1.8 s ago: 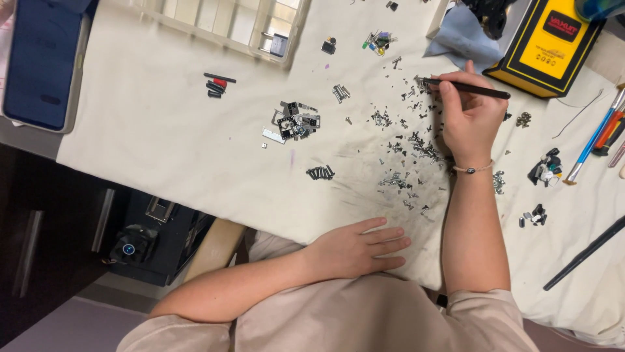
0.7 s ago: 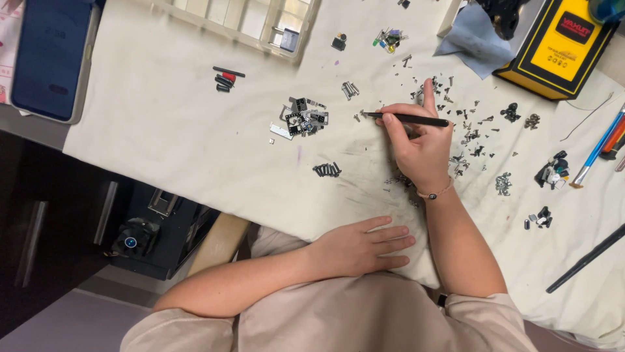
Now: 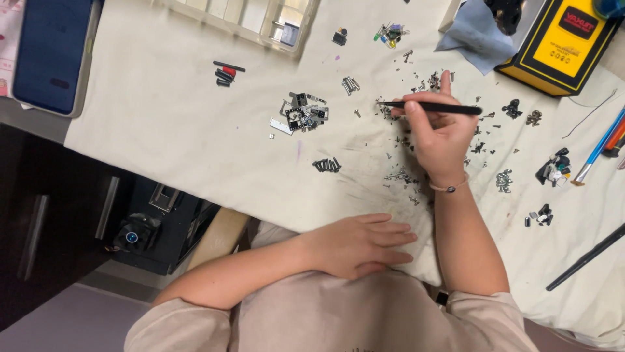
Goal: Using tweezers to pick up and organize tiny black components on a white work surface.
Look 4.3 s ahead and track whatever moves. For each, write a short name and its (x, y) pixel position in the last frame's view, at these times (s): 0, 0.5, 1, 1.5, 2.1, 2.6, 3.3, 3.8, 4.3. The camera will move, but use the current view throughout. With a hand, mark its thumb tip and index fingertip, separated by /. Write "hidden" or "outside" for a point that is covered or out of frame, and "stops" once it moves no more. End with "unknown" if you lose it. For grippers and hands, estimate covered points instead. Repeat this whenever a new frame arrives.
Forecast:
black tweezers: (432, 107) (530, 102) (557, 102) (592, 102) (480, 105) (404, 121) (407, 123) (414, 119) (429, 110)
small bronze screw: (378, 103) (453, 98) (474, 94) (446, 98) (417, 93) (362, 111) stops
left hand: (390, 268)/(412, 259) (447, 117)/(446, 85) (478, 107)/(480, 94) (436, 104)/(443, 99) (400, 235)/(397, 232) (382, 232)/(384, 234) stops
right hand: (409, 98)/(402, 98) (509, 96)/(502, 94) (536, 95)/(526, 93) (570, 88)/(560, 87) (457, 95)/(454, 93) (385, 116)/(384, 100) (388, 117)/(387, 107) (395, 114)/(394, 106) (411, 102)/(407, 98)

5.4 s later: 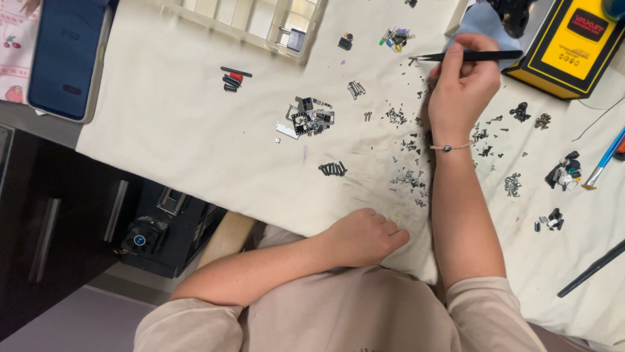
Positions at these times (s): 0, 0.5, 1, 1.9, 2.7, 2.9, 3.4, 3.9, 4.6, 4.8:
black tweezers: (467, 57) (463, 53) (427, 91) (413, 101) (554, 109) (526, 102) (516, 95) (514, 93) (423, 129) (419, 130)
small bronze screw: (411, 62) (412, 60) (377, 114) (371, 116) hidden hidden hidden hidden hidden hidden
small bronze screw: hidden hidden hidden hidden (467, 81) (467, 81) (467, 81) (469, 80) (380, 120) (378, 119)
left hand: (384, 238)/(389, 239) (382, 239)/(389, 239) (382, 239)/(392, 237) (387, 162)/(372, 124) (398, 171)/(374, 119) (396, 170)/(372, 114) (396, 219)/(375, 214) (396, 222)/(381, 210) (394, 224)/(384, 207) (393, 224)/(386, 204)
right hand: (459, 44)/(455, 44) (453, 43)/(451, 43) (410, 87)/(407, 85) (397, 96)/(389, 99) (541, 94)/(539, 89) (513, 91)/(507, 89) (507, 86)/(500, 85) (503, 83)/(497, 83) (406, 116)/(412, 125) (400, 119)/(406, 127)

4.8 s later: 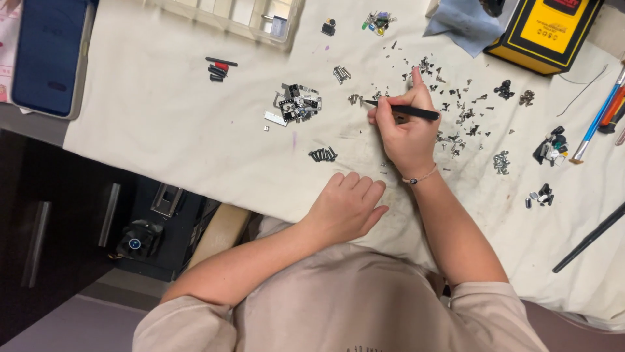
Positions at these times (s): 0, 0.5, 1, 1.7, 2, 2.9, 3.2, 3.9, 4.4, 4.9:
black tweezers: (401, 109) (398, 111) (473, 100) (518, 119) (502, 114) (540, 114) (535, 109) (496, 108) (401, 109) (402, 109)
small bronze screw: hidden hidden hidden (487, 96) (487, 96) (487, 96) (487, 96) (443, 94) (362, 102) (359, 102)
left hand: (383, 206)/(375, 186) (382, 204)/(377, 184) (383, 203)/(383, 181) (387, 201)/(386, 172) (388, 202)/(380, 180) (389, 202)/(379, 185) (389, 201)/(378, 185) (388, 204)/(383, 183) (384, 205)/(376, 193) (384, 206)/(375, 195)
right hand: (383, 99)/(389, 106) (377, 100)/(384, 101) (449, 83)/(458, 76) (498, 110)/(499, 109) (484, 107)/(486, 97) (527, 105)/(531, 98) (521, 104)/(527, 98) (476, 98)/(480, 98) (385, 104)/(387, 105) (387, 105)/(391, 105)

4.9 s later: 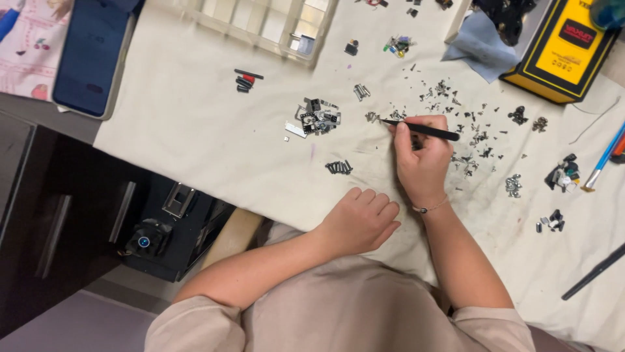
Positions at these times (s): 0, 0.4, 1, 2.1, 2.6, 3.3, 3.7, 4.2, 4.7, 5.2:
black tweezers: (420, 128) (429, 127) (423, 128) (415, 132) (473, 130) (440, 109) (490, 119) (525, 149) (545, 149) (522, 120)
left hand: (396, 221)/(388, 210) (395, 221)/(388, 211) (395, 221)/(388, 210) (373, 113)/(372, 126) (364, 119)/(370, 125) (401, 216)/(400, 193) (401, 218)/(401, 185) (407, 219)/(408, 177) (404, 222)/(403, 178) (403, 222)/(403, 179)
right hand: (405, 123)/(409, 124) (412, 122)/(416, 120) (404, 124)/(409, 123) (400, 130)/(401, 126) (457, 124)/(461, 121) (422, 105)/(420, 100) (475, 113)/(475, 106) (506, 139)/(508, 134) (531, 139)/(525, 136) (506, 113)/(507, 105)

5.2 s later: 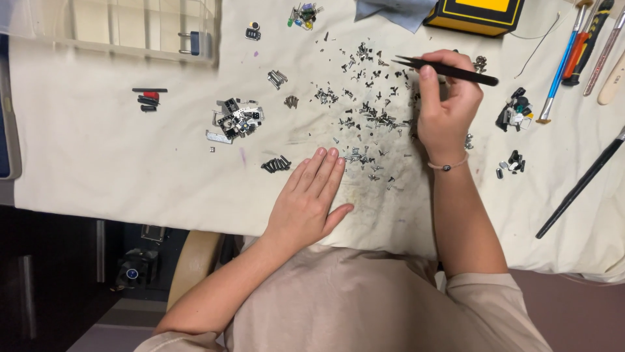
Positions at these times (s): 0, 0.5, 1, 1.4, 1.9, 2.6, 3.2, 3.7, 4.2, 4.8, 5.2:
black tweezers: (445, 69) (457, 149) (408, 163) (466, 153) (407, 178) (441, 108) (428, 107) (390, 117) (336, 107) stops
small bronze screw: hidden hidden hidden hidden hidden (388, 104) (384, 106) (338, 112) (296, 107) stops
left hand: (354, 205)/(342, 161) (354, 205)/(343, 160) (354, 205)/(339, 159) (353, 203)/(338, 159) (350, 202)/(340, 173) (353, 204)/(343, 164) (353, 204)/(343, 163) (352, 204)/(341, 163) (351, 204)/(337, 166) (349, 202)/(337, 166) (276, 150)/(275, 134)
right hand: (427, 66)/(427, 57) (440, 140)/(437, 132) (383, 158)/(383, 155) (447, 144)/(448, 139) (385, 173)/(383, 169) (423, 103)/(421, 102) (411, 102)/(409, 102) (372, 112)/(370, 109) (318, 105)/(317, 107) stops

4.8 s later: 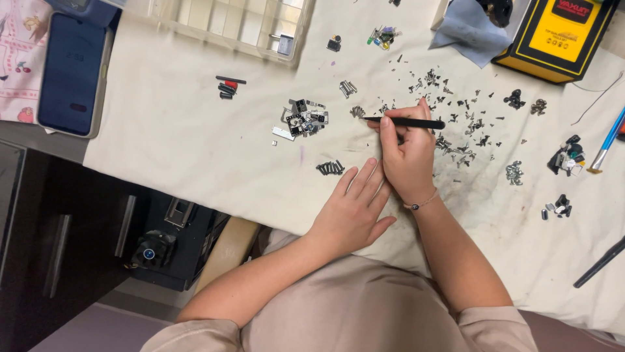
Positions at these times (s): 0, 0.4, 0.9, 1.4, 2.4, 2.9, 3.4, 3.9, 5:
black tweezers: (404, 122) (403, 123) (403, 128) (417, 134) (524, 145) (555, 147) (534, 162) (538, 158) (522, 154)
left hand: (396, 216)/(390, 179) (342, 153)/(343, 138) (360, 117)/(367, 114) (361, 117)/(364, 116) (360, 148)/(373, 128) (402, 208)/(402, 191) (408, 211)/(411, 186) stops
right hand: (386, 118)/(385, 118) (387, 120)/(385, 121) (384, 125)/(383, 123) (402, 129)/(399, 129) (506, 134)/(501, 125) (534, 134)/(527, 135) (509, 149)/(512, 145) (516, 147)/(529, 149) (499, 145)/(506, 147)

